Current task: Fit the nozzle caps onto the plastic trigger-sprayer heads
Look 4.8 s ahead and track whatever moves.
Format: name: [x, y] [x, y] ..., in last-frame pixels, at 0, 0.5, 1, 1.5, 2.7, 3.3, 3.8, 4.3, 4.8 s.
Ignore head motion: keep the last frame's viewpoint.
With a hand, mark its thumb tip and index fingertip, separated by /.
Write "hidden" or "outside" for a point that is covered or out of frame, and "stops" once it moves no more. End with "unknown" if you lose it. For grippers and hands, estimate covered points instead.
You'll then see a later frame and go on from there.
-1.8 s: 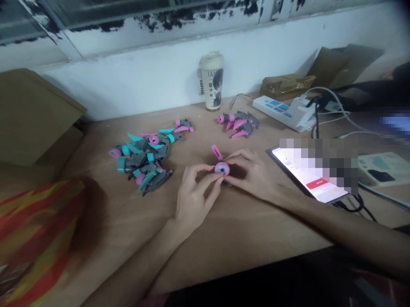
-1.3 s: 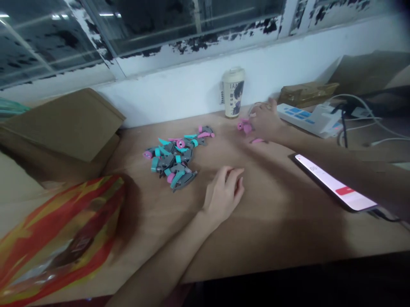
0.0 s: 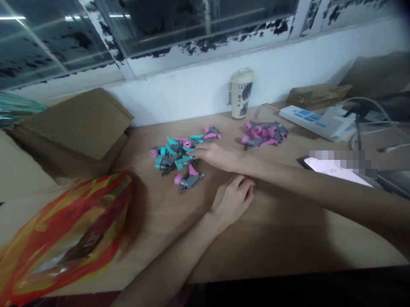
teal and grey sprayer head: [192, 155] [272, 177] [258, 178] [262, 180] [256, 182] [258, 180] [257, 184] [258, 178] [259, 177]
left hand: [249, 190]/[253, 189] [254, 183]/[248, 171] [259, 185]/[254, 180] [255, 182]/[255, 181] [259, 193]/[256, 188] [261, 187]/[258, 184] [261, 192]/[257, 187] [258, 181]/[254, 179] [256, 187]/[261, 179]
right hand: [200, 155]/[186, 157] [277, 160]/[265, 163] [265, 178]/[258, 160] [264, 189]/[253, 177] [261, 194]/[256, 188] [261, 193]/[260, 185] [262, 195]/[258, 191] [263, 189]/[259, 178] [263, 186]/[258, 173]

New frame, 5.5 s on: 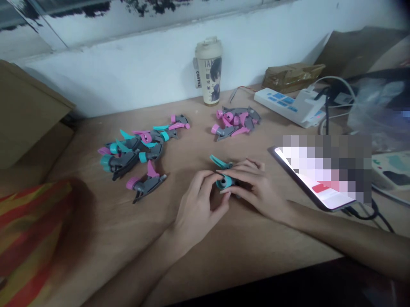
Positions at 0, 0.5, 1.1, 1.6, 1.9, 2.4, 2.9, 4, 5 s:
left hand: [224, 195]/[225, 182] [218, 186]/[221, 182] [218, 187]/[218, 188] [219, 189]/[224, 189] [219, 188]/[224, 188] [215, 187]/[220, 190] [209, 187]/[219, 182] [222, 191]/[225, 187] [221, 190]/[227, 187]
right hand: [227, 188]/[218, 174] [227, 189]/[217, 174] [226, 198]/[217, 182] [226, 197]/[219, 184] [226, 194]/[219, 182] [227, 196]/[218, 177] [229, 190]/[224, 172] [224, 193]/[219, 179] [226, 191]/[218, 177]

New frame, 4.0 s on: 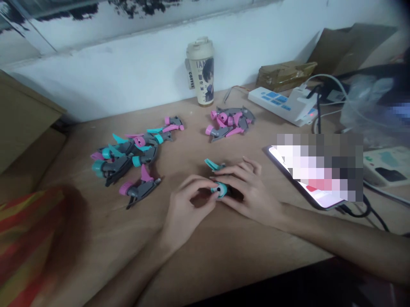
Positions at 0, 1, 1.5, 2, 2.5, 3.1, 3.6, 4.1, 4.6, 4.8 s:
teal and grey sprayer head: [221, 183] [221, 180] [235, 141] [219, 121] [234, 145] stops
pink and grey sprayer head: [141, 188] [141, 188] [141, 188] [141, 188] [141, 188] [141, 188] [132, 203] [220, 164] [230, 187] [233, 188]
pink and grey sprayer head: [174, 123] [174, 123] [174, 123] [174, 123] [166, 132] [158, 151] [167, 147] stops
left hand: [216, 195]/[219, 190] [215, 193]/[221, 190] [210, 188]/[213, 189] [213, 195]/[217, 196] [215, 199]/[219, 198] [220, 204]/[223, 203] [221, 209]/[222, 193] [215, 199]/[220, 190] [216, 192]/[212, 176] [218, 195]/[216, 185]
right hand: [218, 196]/[213, 182] [220, 194]/[211, 180] [228, 148]/[227, 129] [217, 122]/[220, 116] [149, 137]/[157, 125] [130, 187]/[135, 154] [122, 229]/[133, 195] [208, 143]/[200, 169] [217, 184]/[214, 187] [216, 185]/[214, 187]

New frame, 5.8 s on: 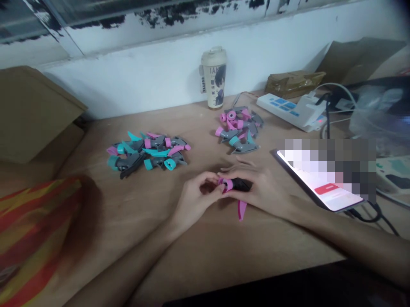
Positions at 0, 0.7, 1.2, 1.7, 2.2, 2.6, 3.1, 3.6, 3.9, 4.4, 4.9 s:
pink and grey sprayer head: [238, 186] [237, 193] [235, 193] [234, 189] [236, 178] [233, 182] [235, 182] [235, 185] [235, 179] [243, 123] [240, 130]
small white washer: hidden hidden hidden hidden [214, 174] [221, 181] [223, 183] hidden hidden hidden hidden
left hand: [225, 188]/[224, 184] [227, 193]/[227, 190] [224, 192]/[227, 189] [219, 191]/[221, 192] [209, 174]/[211, 182] [220, 181]/[218, 188] [221, 185]/[221, 182] [221, 188]/[222, 190] [217, 180]/[221, 188] [209, 177]/[212, 175] [210, 178]/[212, 174]
right hand: [224, 194]/[219, 180] [224, 200]/[216, 187] [225, 195]/[217, 186] [226, 189]/[217, 183] [225, 186]/[224, 171] [223, 197]/[219, 177] [224, 198]/[220, 179] [223, 199]/[222, 179] [222, 187]/[222, 173] [230, 128]/[235, 113] [229, 156]/[238, 120]

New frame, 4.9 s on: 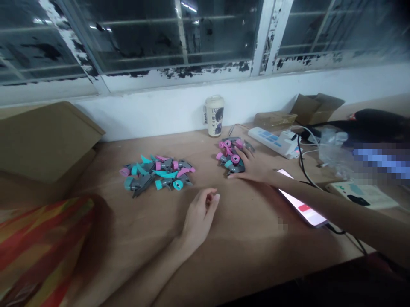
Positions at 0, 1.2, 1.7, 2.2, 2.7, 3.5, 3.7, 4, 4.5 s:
pink and grey sprayer head: [184, 167] [187, 169] [190, 168] [243, 194] [235, 207] [238, 213] [238, 213] [236, 213] [236, 208]
left hand: [217, 197]/[217, 194] [224, 215]/[227, 217] [224, 216]/[227, 217] [221, 205]/[223, 207] [227, 211]/[226, 202] [229, 218]/[227, 209] [230, 217]/[227, 209] [229, 218]/[228, 211] [223, 211]/[225, 213]
right hand: [229, 178]/[235, 148] [178, 199]/[171, 170] [176, 166]/[185, 167] [233, 197]/[229, 189] [226, 216]/[225, 205] [228, 228]/[229, 210] [227, 228]/[229, 210] [228, 222]/[228, 212] [229, 211]/[230, 208]

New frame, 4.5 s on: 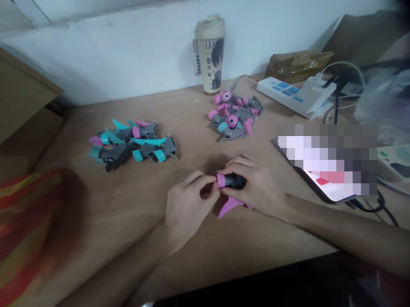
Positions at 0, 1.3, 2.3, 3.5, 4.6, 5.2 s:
teal and grey sprayer head: [168, 148] [168, 148] [168, 148] [168, 148] [168, 148] [193, 155]
left hand: [214, 186]/[217, 188] [216, 182]/[214, 181] [220, 189]/[220, 185] [217, 183]/[218, 185] [215, 186]/[215, 189] [217, 190]/[217, 193]
right hand: [222, 186]/[223, 183] [222, 194]/[217, 173] [220, 198]/[222, 180] [217, 191]/[218, 177] [175, 141]/[183, 133] [184, 168]/[183, 156]

